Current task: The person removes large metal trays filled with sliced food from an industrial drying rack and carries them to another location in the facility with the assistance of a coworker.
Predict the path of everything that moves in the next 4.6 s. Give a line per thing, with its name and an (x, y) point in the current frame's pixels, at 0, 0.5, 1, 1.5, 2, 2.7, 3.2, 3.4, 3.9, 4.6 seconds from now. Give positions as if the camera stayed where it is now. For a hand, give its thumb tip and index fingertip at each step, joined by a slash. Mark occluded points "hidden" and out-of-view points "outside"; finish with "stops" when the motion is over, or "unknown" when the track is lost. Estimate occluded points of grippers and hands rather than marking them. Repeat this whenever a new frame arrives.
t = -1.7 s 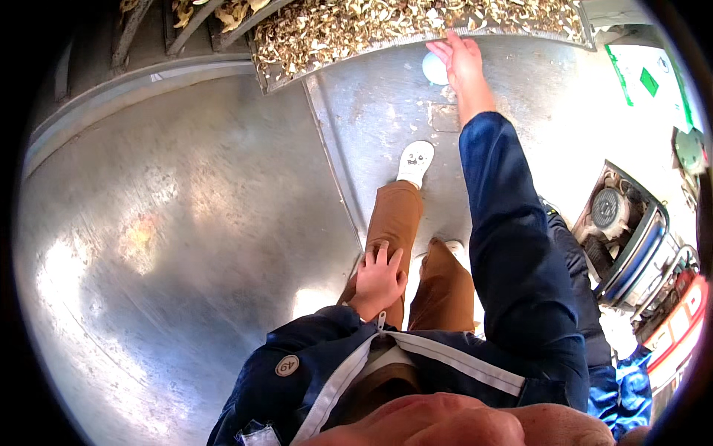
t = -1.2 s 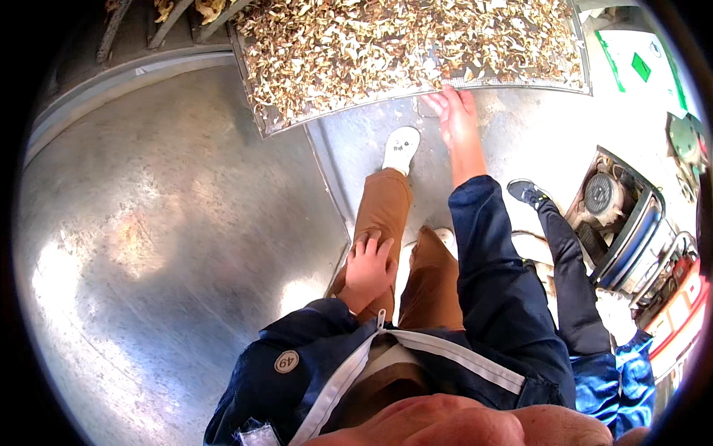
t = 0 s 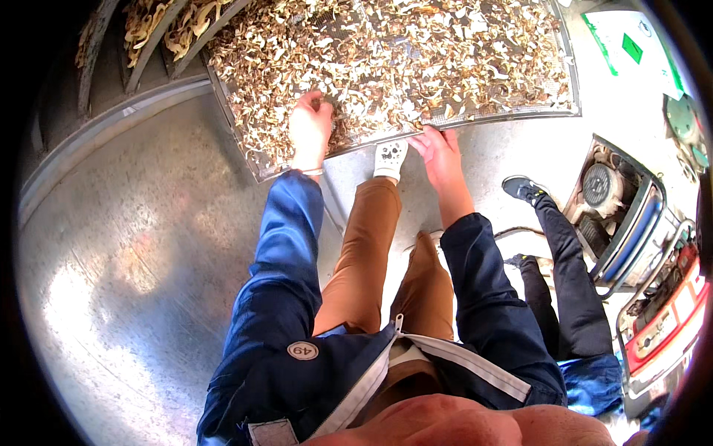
metal mesh tray of dried slices: (390, 50) (392, 51) (390, 41) (384, 15) (395, 9) outside outside outside (399, 6) (406, 1)
left hand: (324, 104)/(318, 95) (315, 97)/(312, 102) (301, 98)/(292, 106) outside outside outside outside unknown

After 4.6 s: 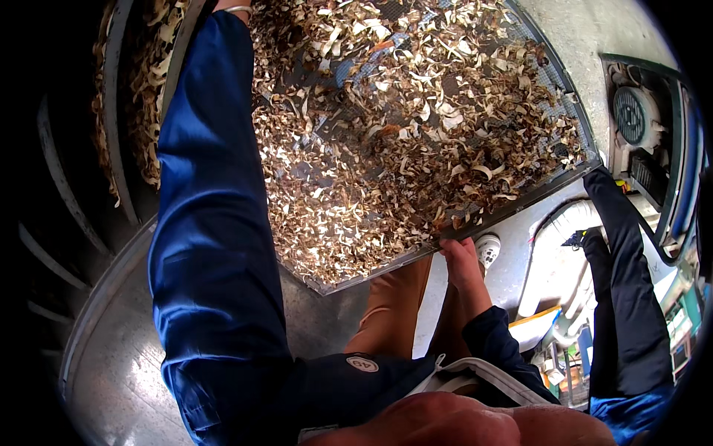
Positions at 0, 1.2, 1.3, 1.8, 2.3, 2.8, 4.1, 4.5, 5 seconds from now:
metal mesh tray of dried slices: (373, 95) (350, 114) (361, 117) (349, 141) (357, 136) (346, 152) (334, 122) (339, 122) (348, 126)
left hand: outside (196, 80)/(184, 72) (192, 109)/(183, 103) (191, 140)/(184, 131) (264, 262)/(258, 254) (294, 316)/(285, 306) (220, 179)/(232, 173) (225, 173)/(236, 169) (231, 167)/(242, 164)
right hand: (445, 242)/(440, 228) (448, 248)/(447, 235) (453, 248)/(453, 233) (459, 252)/(457, 236) (456, 244)/(460, 236) (453, 233)/(461, 227) (457, 216)/(461, 214) (455, 214)/(457, 214) (465, 216)/(467, 214)

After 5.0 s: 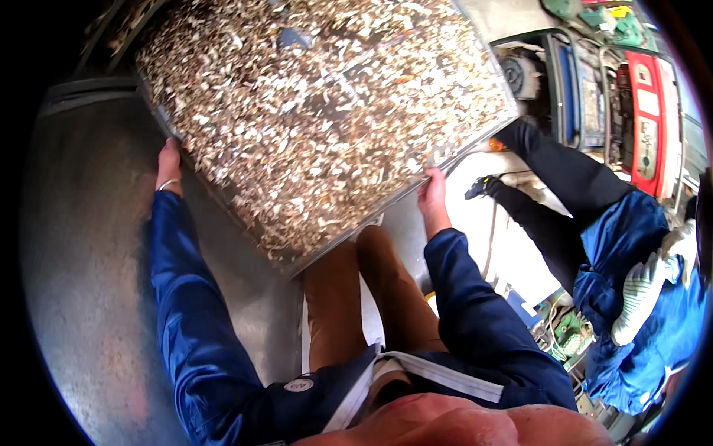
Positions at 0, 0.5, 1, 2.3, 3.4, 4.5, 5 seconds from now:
metal mesh tray of dried slices: (329, 89) (320, 100) (316, 98) (312, 98) (304, 84) (319, 43) (314, 38)
left hand: (170, 138)/(180, 141) (162, 149)/(171, 152) (166, 147)/(174, 153) (143, 132)/(149, 131) (132, 111)/(141, 112) (146, 81)/(151, 82) (135, 78)/(143, 81)
right hand: (429, 170)/(429, 170) (430, 177)/(427, 176) (440, 171)/(431, 168) (442, 167)/(428, 161) (432, 183)/(417, 175) (428, 156)/(411, 155) (433, 150)/(418, 150)

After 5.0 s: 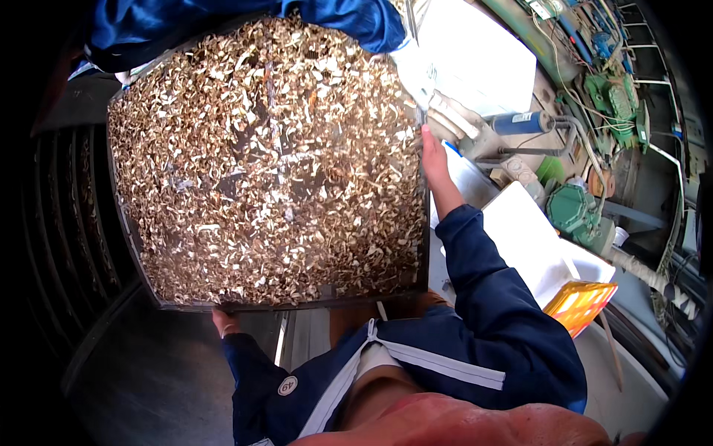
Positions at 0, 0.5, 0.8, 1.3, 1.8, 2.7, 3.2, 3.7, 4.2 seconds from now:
metal mesh tray of dried slices: (271, 165) (266, 169) (249, 180) (275, 167) (256, 156) (234, 160) (225, 161) (216, 166) (253, 141)
left hand: (214, 303)/(221, 299) (217, 304)/(227, 296) (222, 302)/(232, 296) (133, 268)/(141, 272) (129, 208)/(142, 206) (125, 198)/(136, 197) (127, 198)/(134, 200) (128, 195)/(135, 195) (129, 186)/(138, 185)
right hand: (430, 127)/(422, 133) (436, 117)/(435, 127) (445, 118)/(445, 121) (460, 127)/(459, 131) (443, 157)/(448, 154) (436, 137)/(456, 143) (428, 146)/(451, 152) (412, 165)/(439, 169) (230, 285)/(241, 282)

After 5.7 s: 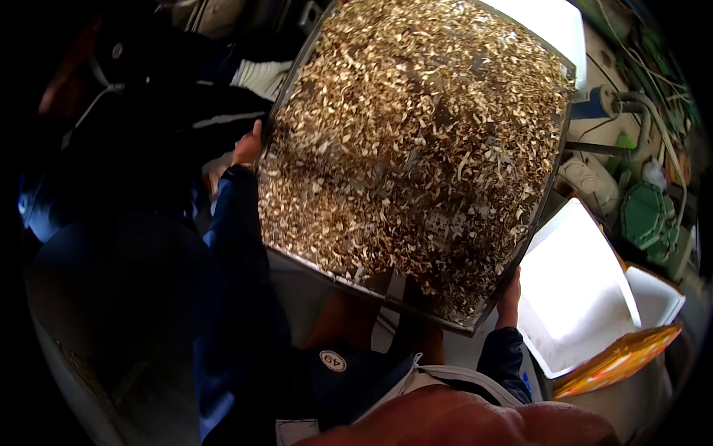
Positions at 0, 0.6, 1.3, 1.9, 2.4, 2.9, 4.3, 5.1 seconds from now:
metal mesh tray of dried slices: (412, 151) (412, 129) (431, 123) (439, 131) (402, 162) (386, 193) (369, 206) (350, 210)
left hand: (257, 139)/(257, 122) (256, 98)/(271, 109) (260, 96)/(267, 109) (250, 96)/(254, 103) (255, 96)/(260, 104) (256, 88)/(252, 93) (249, 98)/(257, 102) (247, 123)/(262, 123)
right hand: (520, 268)/(505, 270) (520, 251)/(509, 246) (528, 231)/(509, 233) (531, 224)/(520, 225) (529, 231)/(523, 235) (532, 225)/(532, 229) (527, 234)/(526, 243) (531, 234)/(529, 241)

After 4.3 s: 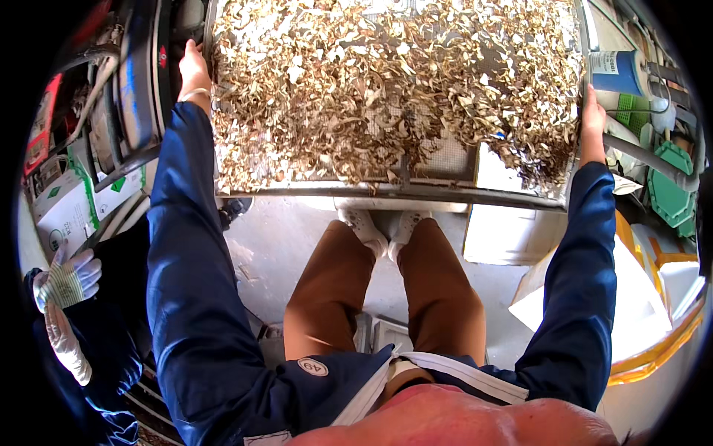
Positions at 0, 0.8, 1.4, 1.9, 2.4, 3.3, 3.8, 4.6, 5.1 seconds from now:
metal mesh tray of dried slices: (396, 67) (368, 83) (483, 133) stops
left hand: (191, 41)/(203, 44) (193, 57)/(213, 52) (302, 300)/(280, 282) (353, 400)/(345, 385) (376, 411)/(374, 400) outside outside/(378, 434) outside/(357, 441) (282, 434)/(247, 432)
right hand: (588, 83)/(586, 99) (590, 85)/(586, 98) (530, 249)/(542, 229) (439, 372)/(443, 357) (442, 394)/(448, 377) (646, 362)/(603, 319) (458, 393)/(461, 370) (463, 371)/(466, 352) unknown

